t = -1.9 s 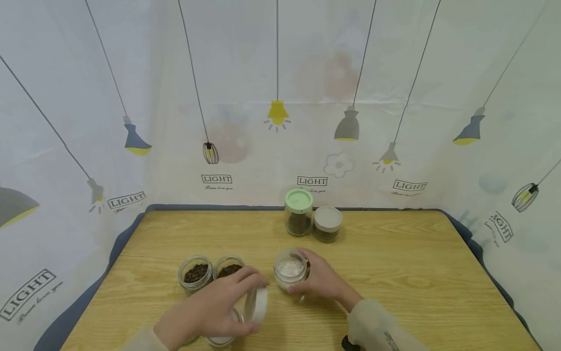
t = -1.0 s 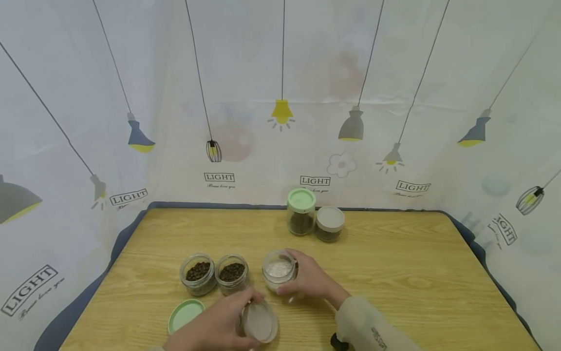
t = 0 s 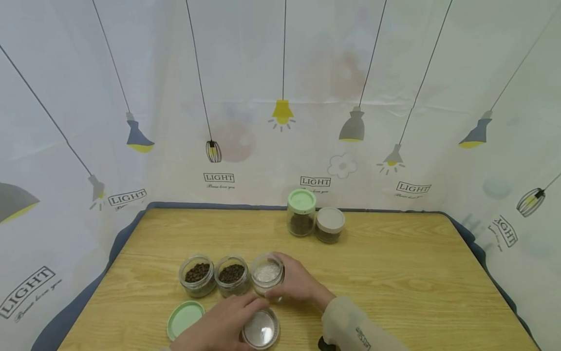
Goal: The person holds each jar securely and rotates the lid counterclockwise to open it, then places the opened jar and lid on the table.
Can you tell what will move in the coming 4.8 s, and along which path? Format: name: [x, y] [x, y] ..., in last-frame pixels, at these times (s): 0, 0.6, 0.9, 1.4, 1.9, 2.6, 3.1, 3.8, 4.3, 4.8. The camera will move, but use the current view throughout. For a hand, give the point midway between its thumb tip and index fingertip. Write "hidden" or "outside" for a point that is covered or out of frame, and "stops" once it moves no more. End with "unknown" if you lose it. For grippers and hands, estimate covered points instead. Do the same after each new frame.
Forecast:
left hand: [269, 319] [273, 320] [273, 319] [278, 316] [310, 297] [320, 271] [319, 265] [321, 258] [322, 258] [322, 251]
right hand: [268, 268] [266, 268] [268, 267] [288, 261] [313, 261] [338, 247] [335, 234] [329, 224] stops

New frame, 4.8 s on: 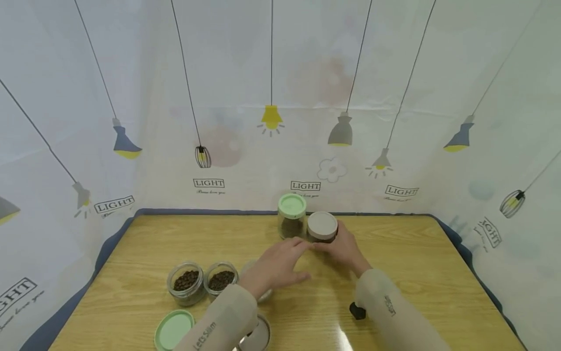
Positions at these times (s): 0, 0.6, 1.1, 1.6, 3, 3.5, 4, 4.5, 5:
small clear jar of coffee beans: [321, 236] [320, 260] [321, 273] [319, 282] [318, 286] stops
white jar lid: [322, 224] [320, 248] [319, 262] [318, 272] stops
left hand: [312, 255] [317, 248] [324, 261] [322, 273] [323, 271] [321, 271] [320, 276] [321, 269] [328, 269]
right hand: [320, 229] [316, 251] [313, 260] [310, 269] [307, 272] stops

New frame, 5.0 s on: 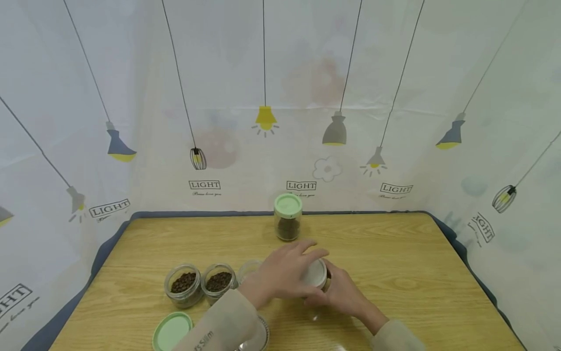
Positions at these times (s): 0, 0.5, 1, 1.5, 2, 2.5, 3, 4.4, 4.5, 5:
left hand: [325, 267] [319, 275] [321, 271] [324, 268] [317, 276] [319, 274] [324, 271] [321, 274] [319, 277] [315, 277]

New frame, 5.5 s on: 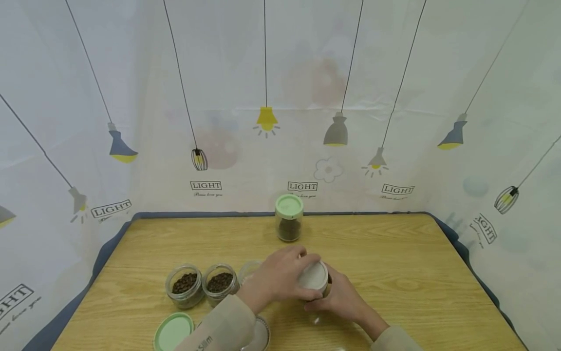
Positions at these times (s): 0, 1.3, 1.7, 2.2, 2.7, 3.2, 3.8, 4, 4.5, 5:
small clear jar of coffee beans: [316, 292] [316, 293] [315, 291] [315, 290] [313, 283] [308, 278] [301, 275] [299, 275] [294, 276] [292, 278]
white jar lid: [312, 277] [312, 280] [312, 275] [312, 273] [296, 278] [279, 286] [273, 304] [276, 313] [279, 325] [281, 330]
left hand: [319, 272] [320, 278] [321, 272] [320, 270] [307, 274] [291, 280] [284, 296] [286, 305] [287, 317] [290, 317]
right hand: [306, 276] [304, 279] [305, 280] [306, 279] [304, 273] [302, 271] [297, 269] [295, 269] [289, 272] [288, 274]

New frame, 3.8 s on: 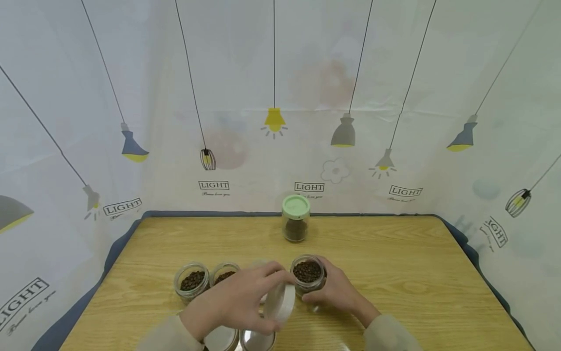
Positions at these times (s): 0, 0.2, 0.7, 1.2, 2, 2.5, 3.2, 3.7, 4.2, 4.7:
small clear jar of coffee beans: [308, 275] [306, 275] [300, 276] [298, 278] stops
white jar lid: [280, 303] [283, 312] [285, 324] [288, 329] [291, 333] [293, 333] [299, 335] stops
left hand: [291, 295] [293, 305] [294, 316] [296, 316] [301, 320] [300, 324] [303, 321] stops
right hand: [303, 269] [302, 269] [295, 272] [294, 274] [293, 276] [293, 275] [314, 263] [326, 257] stops

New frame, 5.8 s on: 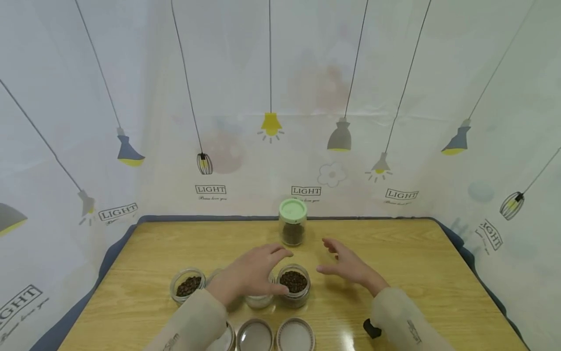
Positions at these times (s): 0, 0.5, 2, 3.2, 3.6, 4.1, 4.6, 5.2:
tall clear jar with green lid: [293, 222] [293, 222] [292, 222] [313, 231] [326, 241] [339, 260] [343, 273] [344, 278]
left hand: [291, 266] [285, 256] [288, 254] [290, 244] [300, 243] [326, 249] [346, 264] [350, 273]
right hand: [319, 247] [312, 237] [292, 218] [308, 225] [319, 236] [331, 255] [335, 269] [332, 276]

